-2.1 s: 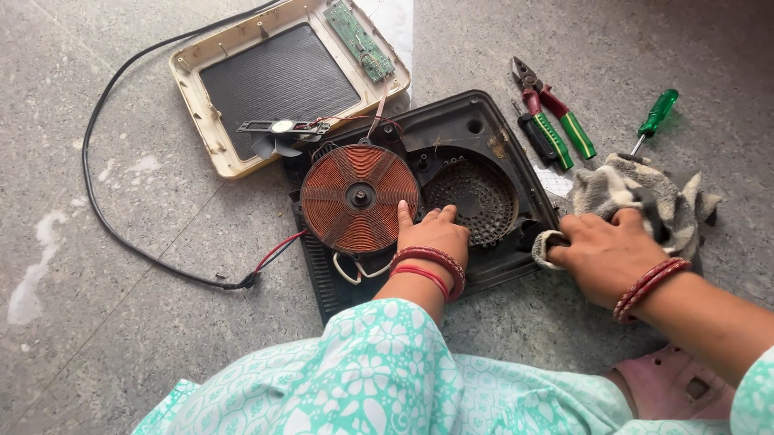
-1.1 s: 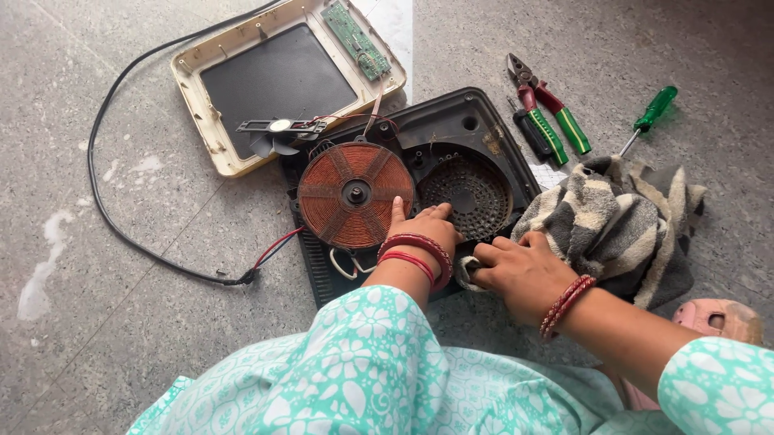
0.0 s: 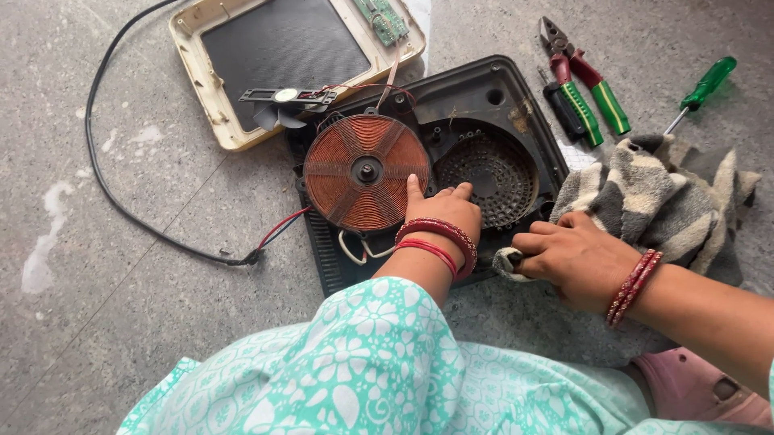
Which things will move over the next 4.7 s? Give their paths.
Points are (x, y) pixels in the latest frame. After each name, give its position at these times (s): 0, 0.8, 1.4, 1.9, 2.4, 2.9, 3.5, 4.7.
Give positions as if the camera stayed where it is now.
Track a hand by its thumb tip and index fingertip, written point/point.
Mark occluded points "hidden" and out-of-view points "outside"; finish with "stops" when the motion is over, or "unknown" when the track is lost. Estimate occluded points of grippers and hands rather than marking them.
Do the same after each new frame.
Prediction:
grey and cream striped cloth: (653, 205) (647, 223) (651, 213) (668, 200) (648, 195) (606, 230) (609, 223) (622, 207)
left hand: (461, 240)/(469, 223) (460, 235)/(469, 221) (462, 235)/(472, 214) (460, 238)/(472, 218) (463, 233)/(470, 213) (513, 189)/(508, 181) (568, 192)/(558, 166) (430, 184)/(441, 149)
right hand: (554, 288)/(509, 277) (514, 281)/(496, 270) (542, 271)/(519, 262) (564, 257)/(556, 251) (546, 257)/(530, 245) (558, 191)/(540, 188) (586, 130)/(564, 145) (473, 210)/(443, 173)

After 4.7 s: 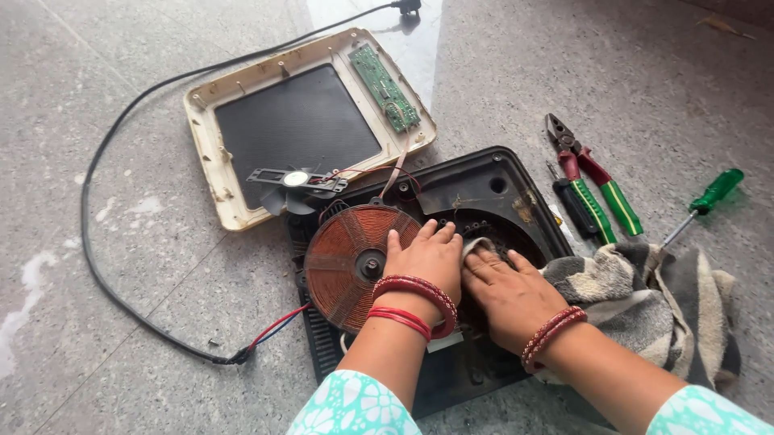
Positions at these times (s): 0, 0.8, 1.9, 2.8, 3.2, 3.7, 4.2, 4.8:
grey and cream striped cloth: (641, 314) (632, 311) (645, 311) (635, 305) (621, 316) (637, 309) (626, 303) (630, 309)
left hand: (445, 274)/(455, 238) (447, 266)/(452, 240) (450, 267)/(450, 239) (457, 257)/(472, 213) (465, 276)/(460, 265) (463, 274)/(459, 262) (462, 269)/(460, 258) (463, 278)/(459, 260)
right hand: (486, 300)/(456, 260) (490, 305)/(462, 259) (520, 279)/(527, 268) (496, 284)/(482, 268) (508, 255)/(506, 238) (543, 315)/(539, 302) (499, 260)/(490, 239) (529, 265)/(532, 243)

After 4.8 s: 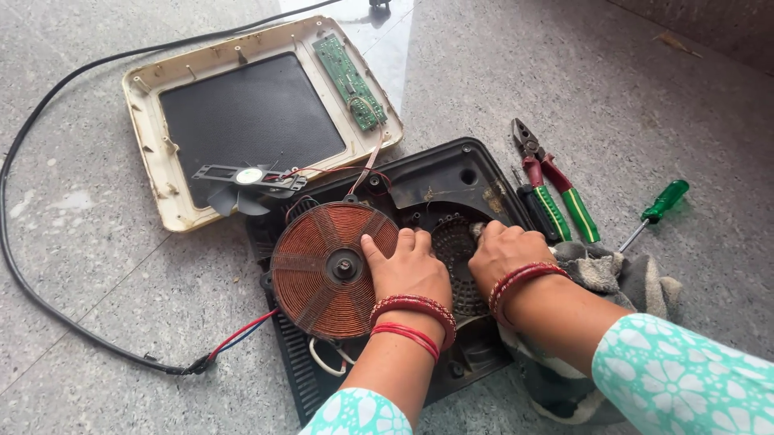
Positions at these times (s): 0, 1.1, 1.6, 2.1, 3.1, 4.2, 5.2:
grey and cream striped cloth: (593, 312) (591, 314) (578, 340) (578, 343) (583, 338) (587, 347) (586, 345)
left hand: (432, 282)/(428, 263) (431, 276)/(427, 261) (433, 288)/(429, 269) (434, 285)/(431, 270) (440, 285)/(433, 270) (439, 286)/(432, 274) (445, 294)/(431, 278)
right hand: (497, 268)/(500, 246) (478, 255)/(473, 242) (516, 302)/(515, 296) (474, 311)/(488, 311) (471, 312)/(449, 304) (512, 298)/(494, 284) (495, 310)/(470, 313)

